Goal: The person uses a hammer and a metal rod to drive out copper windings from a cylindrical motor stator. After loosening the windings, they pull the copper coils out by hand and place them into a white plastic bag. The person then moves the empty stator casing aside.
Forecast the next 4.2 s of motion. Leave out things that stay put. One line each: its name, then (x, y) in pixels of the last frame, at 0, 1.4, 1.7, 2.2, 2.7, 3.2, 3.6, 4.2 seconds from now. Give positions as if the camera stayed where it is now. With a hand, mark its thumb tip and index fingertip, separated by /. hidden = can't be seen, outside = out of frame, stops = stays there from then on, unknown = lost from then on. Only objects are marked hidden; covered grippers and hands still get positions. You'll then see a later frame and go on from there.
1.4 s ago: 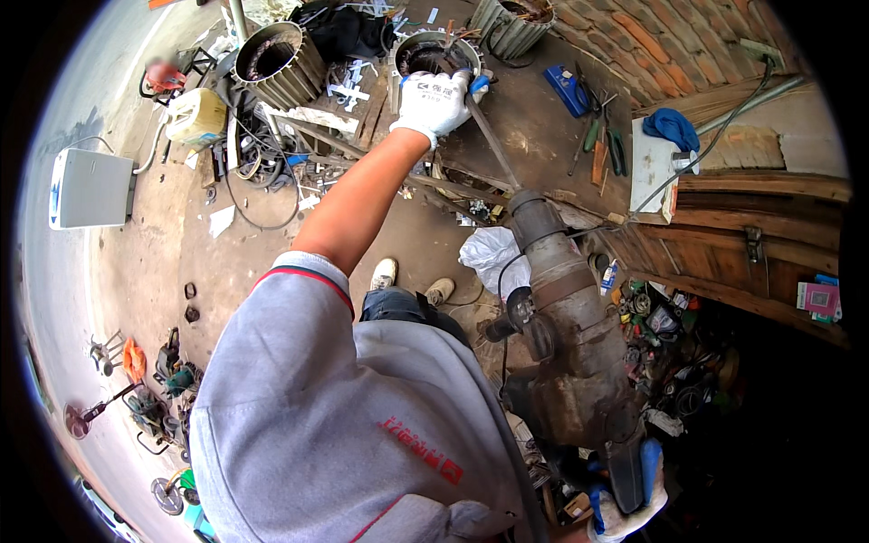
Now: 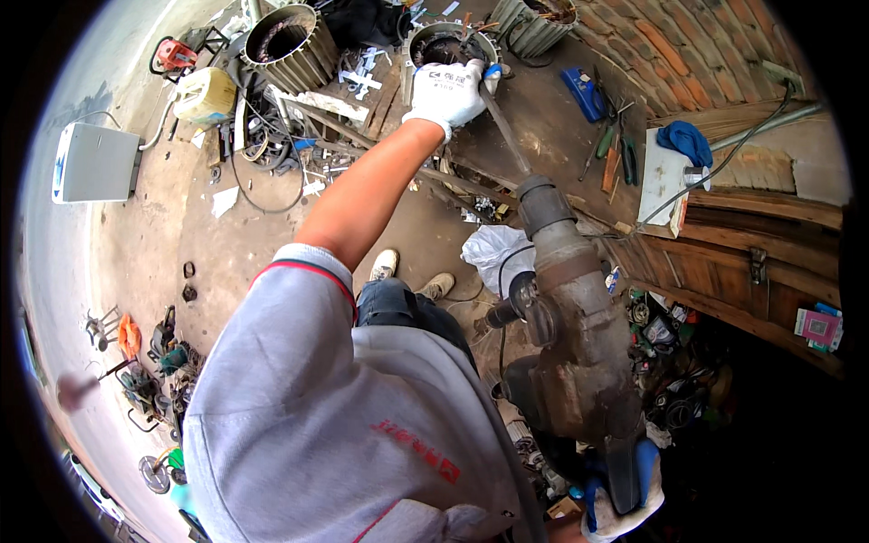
electric hammer with chisel bit: (578, 315) (574, 328) (575, 326) (569, 322) (570, 321) (573, 338) (577, 340) (589, 318)
right hand: (599, 473)/(648, 440) (595, 486)/(639, 449) (595, 489)/(642, 454) (579, 492)/(635, 457) (578, 494)/(628, 457) (587, 491)/(623, 471) (595, 492)/(632, 464) (617, 471)/(651, 440)

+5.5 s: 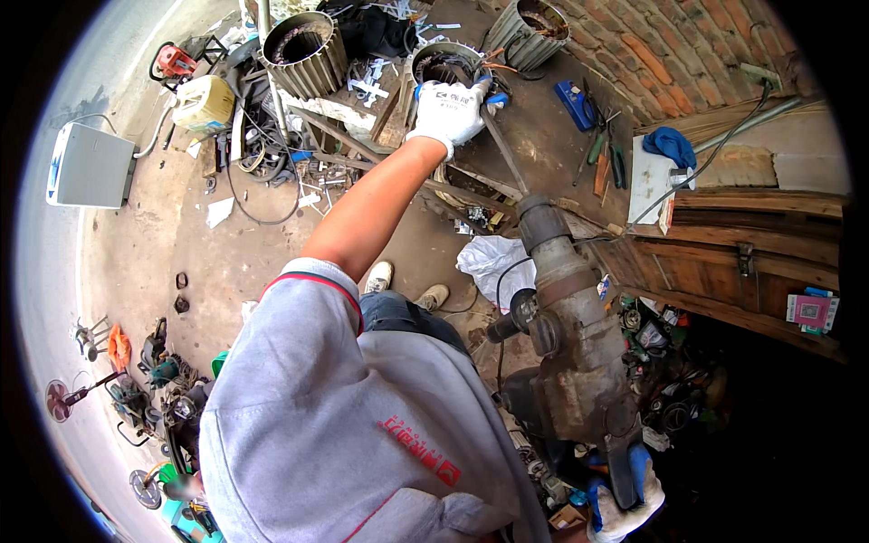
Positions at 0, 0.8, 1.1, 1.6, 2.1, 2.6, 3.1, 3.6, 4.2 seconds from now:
electric hammer with chisel bit: (578, 331) (585, 328) (593, 319) (593, 307) (588, 305) (580, 305) (593, 327) (563, 345) (549, 352)
ribbed cylindrical motor stator: (449, 79) (448, 79) (448, 77) (447, 76) (448, 77) (454, 85) (471, 93) (510, 98) (523, 94)
left hand: (487, 107)/(482, 83) (486, 102)/(471, 94) (487, 99)/(472, 90) (487, 97)/(473, 90) (491, 97)/(471, 93) (444, 96)/(433, 50) (455, 90)/(449, 75) (496, 77)/(500, 57) (548, 129)/(535, 107)
right hand: (599, 474)/(635, 441) (626, 472)/(656, 437) (636, 461)/(658, 428) (643, 445)/(667, 414) (627, 450)/(666, 414) (627, 442)/(660, 410) (634, 461)/(673, 441) (575, 500)/(616, 491) (547, 510)/(581, 502)

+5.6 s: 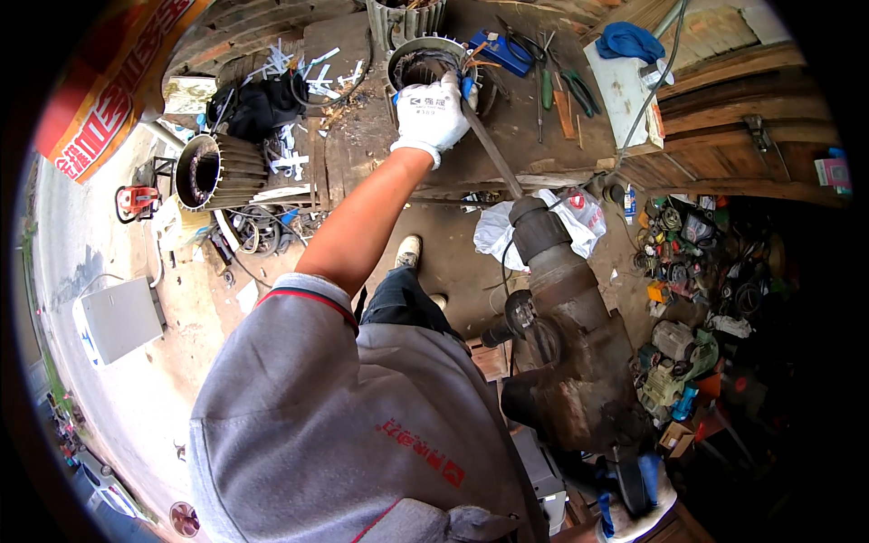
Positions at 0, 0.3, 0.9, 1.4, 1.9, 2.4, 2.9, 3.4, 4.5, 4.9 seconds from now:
electric hammer with chisel bit: (577, 331) hidden hidden hidden hidden (587, 333) (585, 333) (577, 348) (588, 335) (595, 332)
left hand: (469, 91)/(452, 86) (475, 91)/(452, 81) (478, 102)/(447, 72) (473, 98)/(450, 77) (471, 94)/(451, 81) (470, 91)/(450, 85) (474, 108)/(446, 79) (464, 103)/(447, 79) (461, 98)/(448, 89) (461, 96)/(445, 88)

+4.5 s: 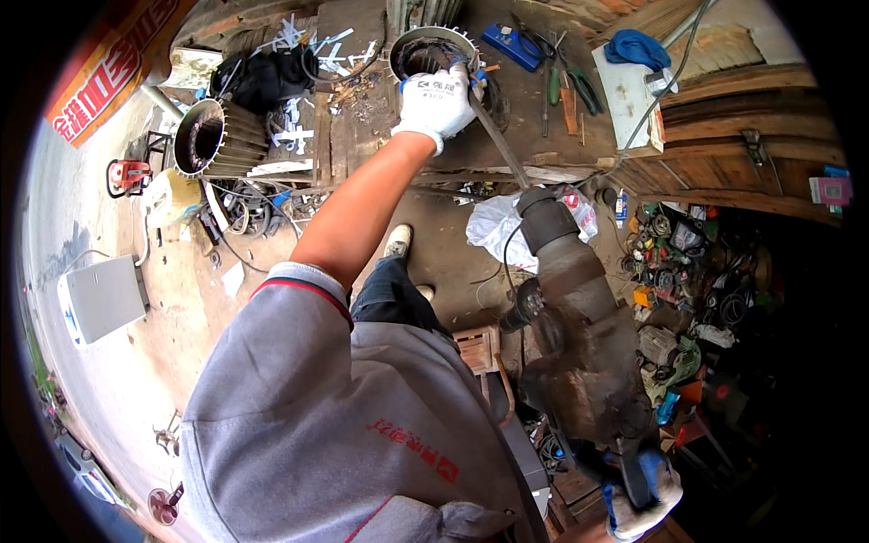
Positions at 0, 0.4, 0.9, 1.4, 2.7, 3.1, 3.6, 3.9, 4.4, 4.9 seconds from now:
electric hammer with chisel bit: (588, 323) (595, 320) (589, 314) (566, 330) (591, 322) (590, 315) (579, 325) (570, 330) (583, 331) (592, 320)
ribbed cylindrical motor stator: (434, 67) (434, 65) (435, 65) (426, 69) (429, 67) (426, 66) (424, 66) (427, 66) (423, 67) (417, 65)
left hand: (472, 85)/(459, 75) (472, 83)/(457, 74) (475, 87)/(457, 72) (467, 89)/(447, 59) (466, 85)/(449, 76) (467, 86)/(448, 75) (462, 104)/(449, 65) (455, 88)/(445, 68) (446, 91)/(441, 71) (455, 88)/(438, 75)
right hand: (619, 478)/(665, 463) (625, 473)/(670, 458) (614, 481)/(656, 454) (628, 498)/(656, 479) (626, 480)/(666, 468) (625, 469)/(666, 451) (610, 488)/(652, 478) (593, 496)/(641, 484) (626, 487)/(661, 475) (634, 481)/(678, 459)

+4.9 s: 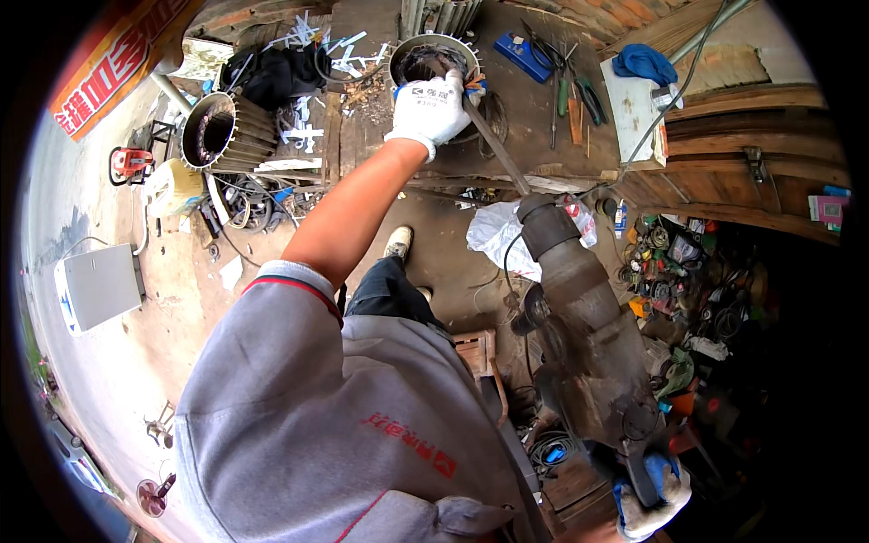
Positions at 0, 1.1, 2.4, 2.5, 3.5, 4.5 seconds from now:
left hand: (469, 98)/(453, 84) (474, 103)/(453, 63) (462, 107)/(446, 89) (462, 104)/(446, 88) (452, 104)/(436, 63) (441, 101)/(441, 80)
right hand: (628, 491)/(672, 470) (606, 497)/(652, 487) (630, 483)/(671, 468) (630, 481)/(671, 464) (611, 491)/(654, 477) (616, 492)/(666, 478)

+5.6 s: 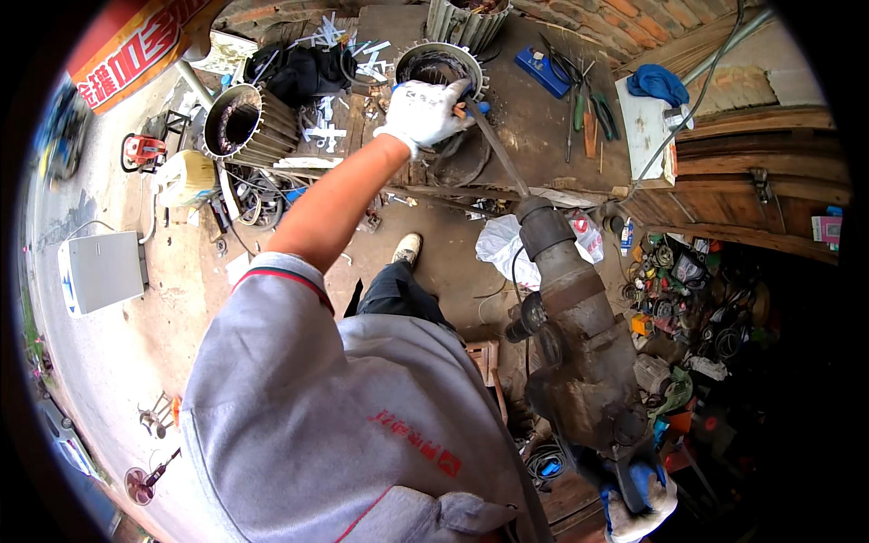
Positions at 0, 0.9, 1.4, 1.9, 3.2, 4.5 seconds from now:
right hand: (613, 483)/(657, 472) (608, 496)/(652, 488) (616, 488)/(649, 468) (603, 482)/(641, 454) (632, 481)/(676, 464) (636, 475)/(666, 455)

